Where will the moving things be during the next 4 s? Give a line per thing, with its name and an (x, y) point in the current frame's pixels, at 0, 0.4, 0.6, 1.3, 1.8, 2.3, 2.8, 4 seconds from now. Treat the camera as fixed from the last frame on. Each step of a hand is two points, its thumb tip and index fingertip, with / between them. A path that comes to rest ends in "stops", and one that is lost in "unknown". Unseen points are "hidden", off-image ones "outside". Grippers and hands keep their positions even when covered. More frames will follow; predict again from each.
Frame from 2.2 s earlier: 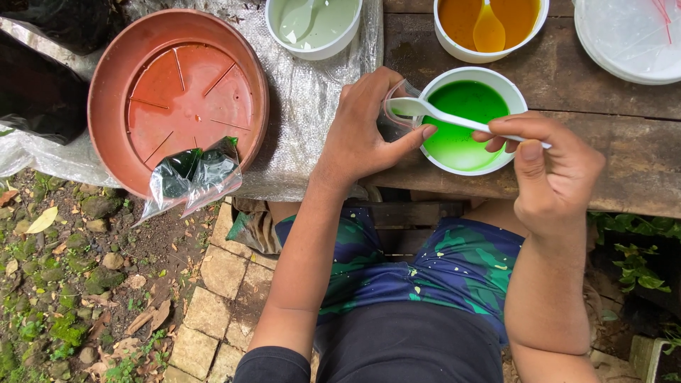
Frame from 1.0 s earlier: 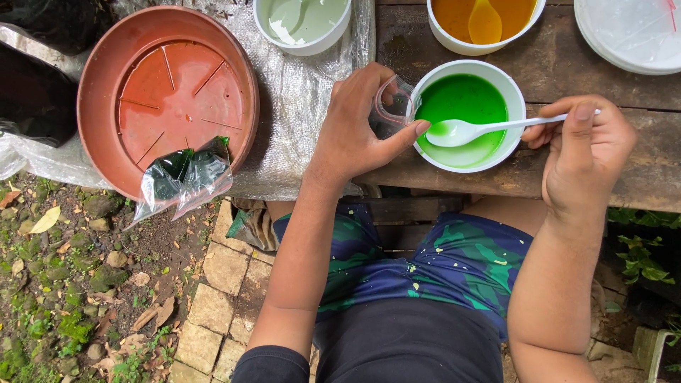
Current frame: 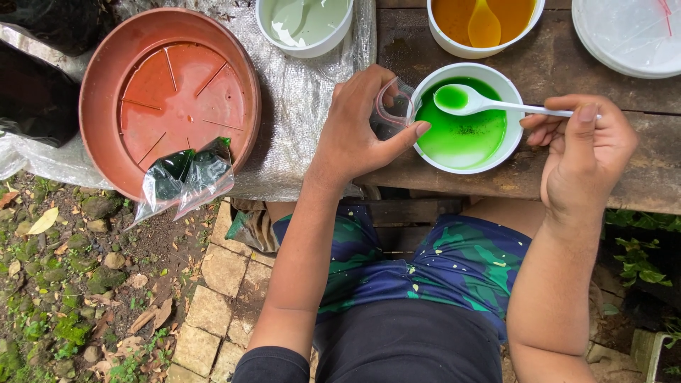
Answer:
white plastic spoon: (504, 105) (509, 102) (501, 103) (455, 113) (506, 129) (499, 139) (501, 124) (504, 103)
right hand: (586, 99)/(548, 106) (600, 103)/(563, 107) (599, 107)/(562, 111) (538, 128)/(504, 121) (614, 101)/(570, 117) (596, 102)/(559, 119) (585, 98)/(553, 113) (606, 109)/(571, 112)

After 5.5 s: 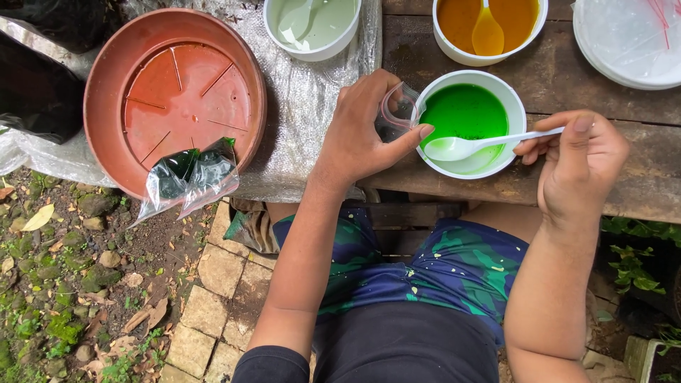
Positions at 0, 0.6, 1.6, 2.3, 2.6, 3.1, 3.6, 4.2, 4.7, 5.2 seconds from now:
white plastic spoon: (492, 141) (496, 122) (510, 109) (519, 101) (499, 145) (494, 139) (493, 122) (499, 114) (510, 110) (472, 114)
right hand: (579, 113)/(541, 127) (569, 107)/(536, 117) (599, 117)/(562, 116) (631, 98)/(587, 106) (595, 107)/(559, 123) (576, 107)/(538, 122) (564, 103)/(533, 117) (570, 103)/(538, 114) (591, 114)/(554, 116) (547, 127)/(516, 125)

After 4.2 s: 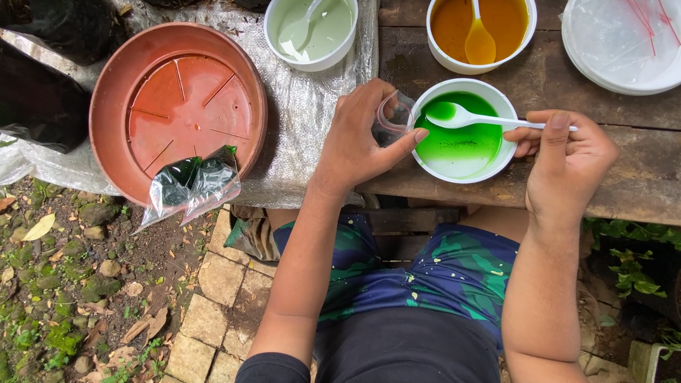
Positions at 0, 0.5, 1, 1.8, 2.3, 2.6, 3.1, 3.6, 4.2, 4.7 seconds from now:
white plastic spoon: (492, 120) (501, 116) (464, 121) (498, 153) (495, 146) (494, 138) (493, 128) (495, 124) (502, 114) (454, 116)
right hand: (559, 109)/(529, 119) (578, 119)/(545, 122) (536, 132)/(507, 130) (592, 117)/(554, 132) (576, 115)/(539, 133) (571, 114)/(537, 128) (568, 111)/(534, 125) (568, 111)/(535, 123) (590, 111)/(552, 118) (528, 122)/(496, 121)

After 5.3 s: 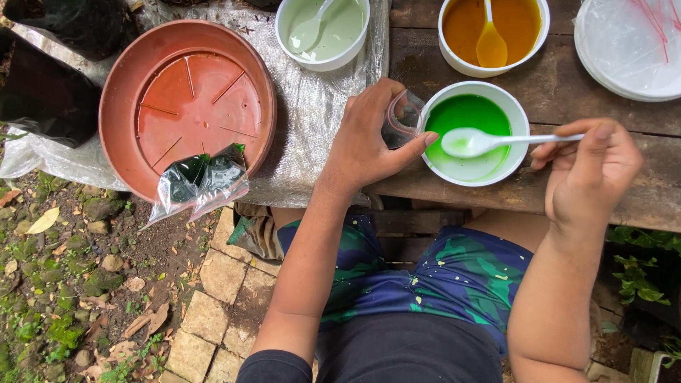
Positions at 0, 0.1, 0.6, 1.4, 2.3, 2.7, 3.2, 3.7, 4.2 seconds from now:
white plastic spoon: (509, 139) (507, 149) (501, 145) (505, 131) (515, 121) (498, 117) (488, 104) (510, 119) (515, 115)
small clear zip bag: (403, 119) (403, 118) (403, 118) (403, 118) (403, 119) (403, 119) (399, 121) (378, 123) (379, 119)
left hand: (434, 135)/(403, 113) (434, 134)/(403, 112) (436, 135)/(405, 111) (435, 134)/(403, 113) (434, 134)/(403, 112) (434, 134)/(403, 112) (432, 137)/(397, 107) (404, 131)/(381, 104) (407, 129)/(382, 103)
right hand: (603, 123)/(562, 134) (599, 127)/(560, 141) (583, 124)/(545, 135) (576, 118)/(544, 127) (594, 122)/(558, 124) (591, 128)/(552, 123) (575, 123)/(538, 113) (589, 111)/(552, 117) (601, 105)/(560, 108)

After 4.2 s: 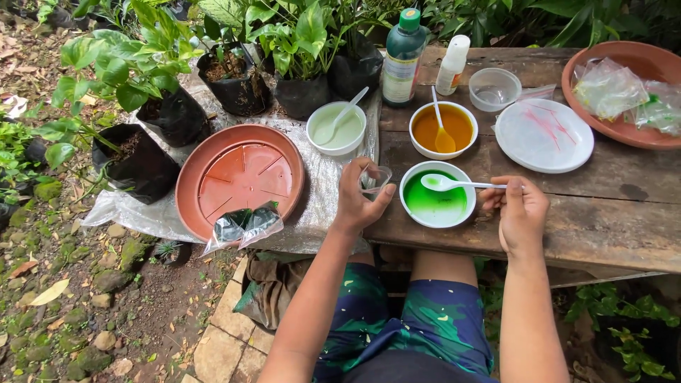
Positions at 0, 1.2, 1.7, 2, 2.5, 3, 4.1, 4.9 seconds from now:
small clear zip bag: (375, 182) (392, 178) (396, 177) (394, 179) (396, 177) (396, 177) (398, 183) (395, 186)
left hand: (392, 187)/(376, 173) (415, 186)/(391, 162) (415, 185)/(400, 158) (411, 187)/(397, 165) (413, 185)/(401, 162) (419, 188)/(402, 163) (414, 192)/(406, 167) (414, 192)/(401, 183)
right hand: (516, 176)/(493, 179) (499, 180)/(484, 184) (494, 183)/(481, 183) (495, 189)/(484, 187) (500, 186)/(489, 184) stops

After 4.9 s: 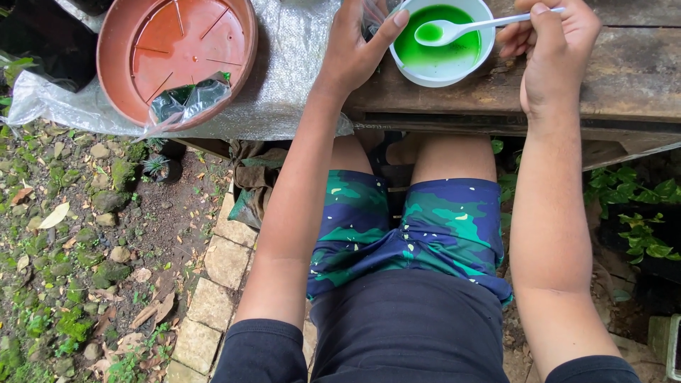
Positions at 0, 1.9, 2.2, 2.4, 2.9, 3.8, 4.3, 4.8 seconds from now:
white plastic spoon: (479, 24) hidden hidden (466, 1) outside outside outside outside
small clear zip bag: (378, 16) (383, 12) (384, 2) (388, 9) (381, 11) stops
left hand: (403, 18)/(387, 14) (407, 17)/outside (409, 12)/outside (411, 20)/outside (407, 25)/outside stops

